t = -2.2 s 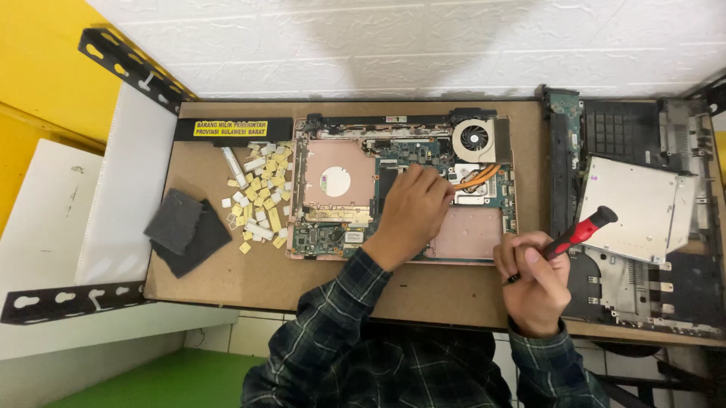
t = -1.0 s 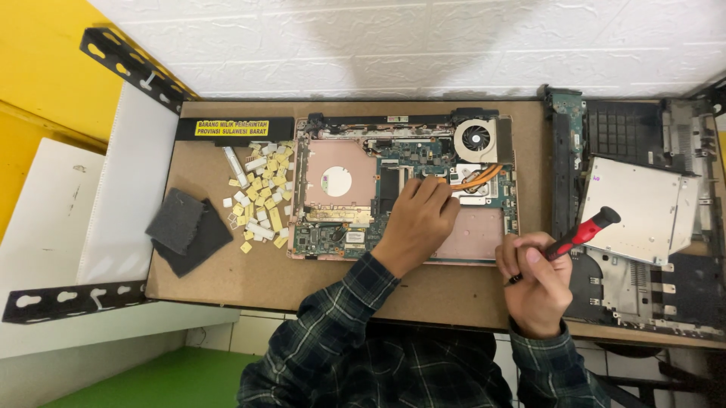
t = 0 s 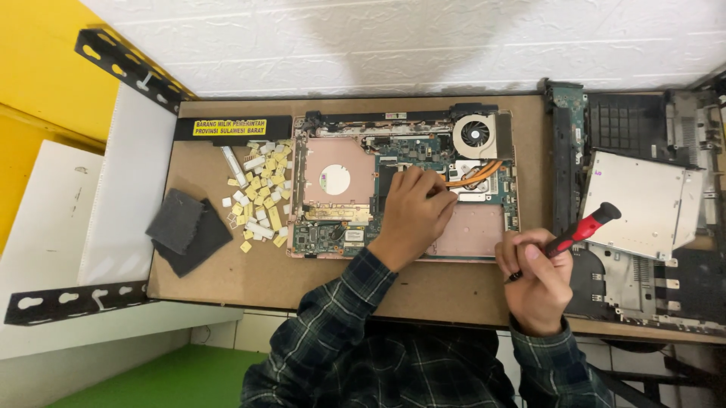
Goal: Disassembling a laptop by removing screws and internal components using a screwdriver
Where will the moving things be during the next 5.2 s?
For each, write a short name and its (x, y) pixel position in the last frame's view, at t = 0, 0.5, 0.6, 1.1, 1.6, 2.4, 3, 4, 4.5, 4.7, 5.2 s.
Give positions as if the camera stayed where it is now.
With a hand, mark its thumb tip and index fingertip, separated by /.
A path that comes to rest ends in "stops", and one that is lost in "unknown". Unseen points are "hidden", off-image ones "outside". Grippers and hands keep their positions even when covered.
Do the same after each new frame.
red and black screwdriver: (565, 240) (567, 242) (568, 242) (567, 241) (565, 242) (558, 243) (559, 242) (520, 246) (514, 234) (509, 237) (538, 216)
left hand: (454, 195)/(450, 200) (452, 191)/(447, 203) (452, 191)/(446, 203) (450, 189)/(447, 204) (454, 194)/(448, 206) (447, 200)/(449, 200) (452, 203)/(448, 203) (470, 244)/(470, 230) (464, 242)/(464, 240) (462, 248)/(467, 243) (443, 205)/(443, 201)
right hand: (526, 252)/(514, 241) (527, 253)/(515, 242) (527, 254)/(514, 243) (525, 253)/(514, 242) (526, 254)/(514, 241) (521, 253)/(509, 242) (520, 252)/(509, 241) (481, 245)/(469, 245) (472, 242)/(473, 246) (466, 244)/(469, 248) (537, 221)/(497, 216)

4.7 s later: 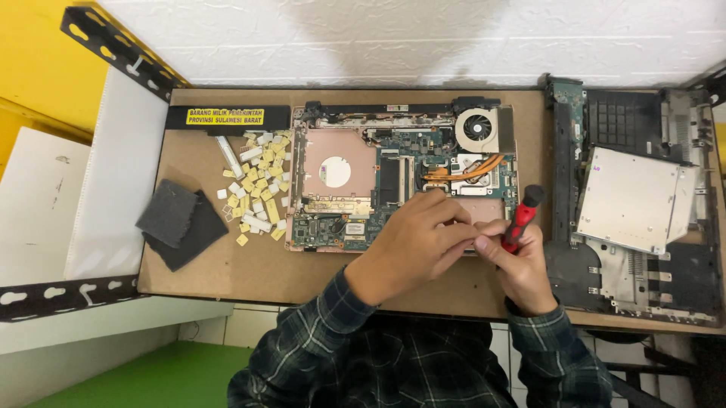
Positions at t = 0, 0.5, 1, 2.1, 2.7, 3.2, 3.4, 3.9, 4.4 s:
red and black screwdriver: (516, 229) (546, 208) (576, 200) (571, 200) (570, 200) stops
left hand: (471, 239)/(476, 234) (449, 196)/(449, 193) (454, 185)/(448, 194) (455, 179)/(446, 197) (457, 187)/(450, 194) (456, 187)/(452, 190) (455, 185)/(451, 189) (455, 184)/(451, 192) (458, 179)/(450, 196)
right hand: (472, 236)/(475, 240) (546, 213)/(504, 208) (576, 208)/(540, 191) (571, 211)/(537, 194) (567, 211)/(535, 194) stops

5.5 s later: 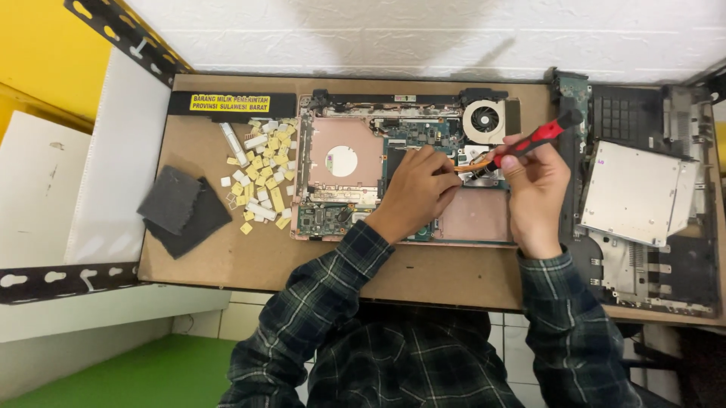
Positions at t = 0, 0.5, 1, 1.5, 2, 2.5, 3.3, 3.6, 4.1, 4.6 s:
red and black screwdriver: (522, 146) (515, 148) (515, 147) (514, 147) (517, 147) (520, 146) (513, 148) (508, 148) (510, 143) (497, 151)
left hand: (458, 183)/(456, 184) (458, 183)/(456, 185) (459, 183)/(455, 186) (458, 184)/(456, 186) (458, 185)/(456, 187) (458, 184)/(457, 183) (459, 186)/(461, 181) (524, 155)/(518, 92) (523, 143)/(536, 119) (520, 148)/(527, 125)
right hand: (502, 154)/(506, 138) (496, 154)/(499, 141) (495, 155)/(497, 140) (495, 154)/(497, 141) (498, 153)/(499, 140) (498, 153)/(502, 140) (492, 155)/(494, 144) (488, 155)/(489, 166) (494, 158)/(487, 162) (483, 163)/(482, 163)

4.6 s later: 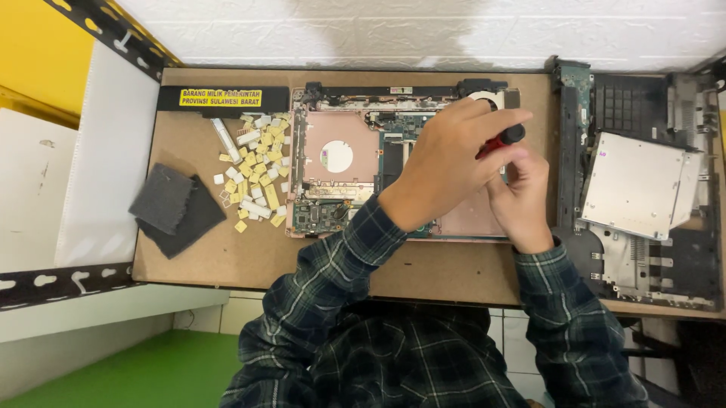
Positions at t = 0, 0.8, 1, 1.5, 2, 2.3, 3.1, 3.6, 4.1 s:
left hand: (518, 142)/(525, 118) (511, 152)/(523, 114) (525, 152)/(510, 136) (522, 148)/(517, 132) (523, 151)/(501, 141) (514, 156)/(528, 131) (495, 160)/(514, 135) (501, 157)/(512, 132) (504, 161)/(516, 131)
right hand: (480, 157)/(480, 157) (487, 155)/(478, 157) (478, 156)/(480, 167) (476, 166)/(478, 173) (472, 156)/(474, 169) (480, 163)/(476, 175) (487, 160)/(478, 160) (487, 163)/(479, 173) (474, 161)/(469, 150)

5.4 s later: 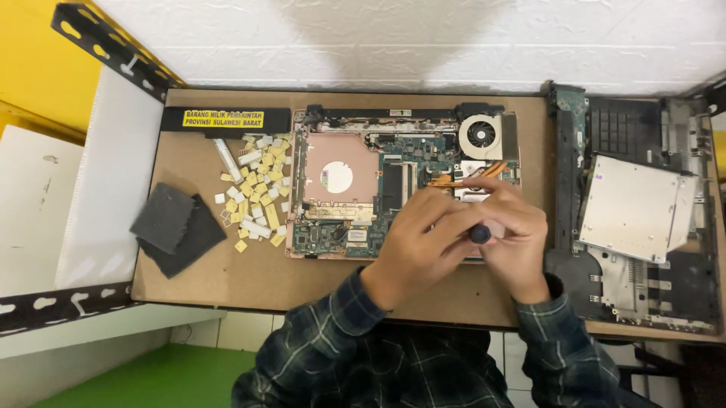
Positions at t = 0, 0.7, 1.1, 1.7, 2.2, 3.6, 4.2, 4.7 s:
red and black screwdriver: (478, 231) (484, 161) (478, 152) (476, 166) (484, 166) (483, 168) (483, 174) (517, 160)
left hand: (490, 244)/(489, 209) (509, 160)/(504, 137) (502, 151)/(498, 125) (482, 169)/(492, 143) (497, 178)/(497, 149) (496, 177)/(492, 147) (502, 189)/(478, 177) (472, 163)/(476, 158)
right hand: (456, 230)/(461, 221) (470, 166)/(486, 163) (463, 162)/(462, 159) (468, 178)/(464, 170) (477, 178)/(474, 171) (477, 174)/(467, 171) (461, 194)/(463, 185) (524, 150)/(510, 142)

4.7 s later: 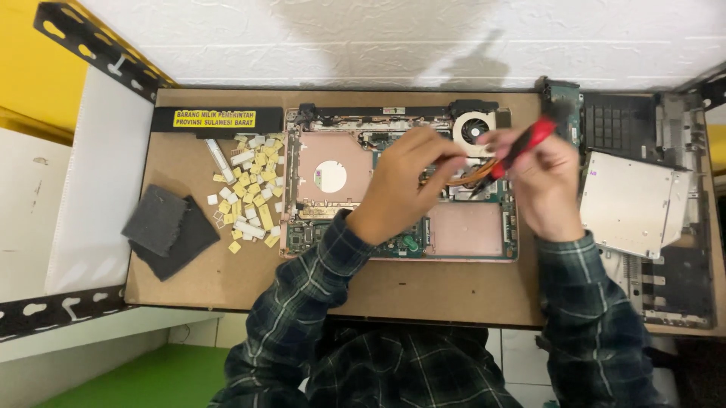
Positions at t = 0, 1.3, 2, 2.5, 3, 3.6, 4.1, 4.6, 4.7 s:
red and black screwdriver: (510, 156) (534, 137) (527, 139) (526, 141) (536, 135) (535, 143) (550, 142) (579, 138) (581, 137)
left hand: (465, 161)/(469, 155) (452, 193)/(449, 189) (453, 188)/(439, 164) (451, 202)/(438, 172) (245, 195)/(251, 181) (211, 277)/(208, 270) (290, 235)/(286, 229) (474, 187)/(475, 203) (489, 189)/(486, 192)
right hand: (517, 147)/(503, 138) (538, 134)/(520, 122) (531, 136)/(513, 128) (533, 135)/(516, 127) (540, 136)/(526, 123) (529, 144)/(535, 119) (547, 138)/(554, 117) (580, 132)/(588, 113) (578, 134)/(587, 116)

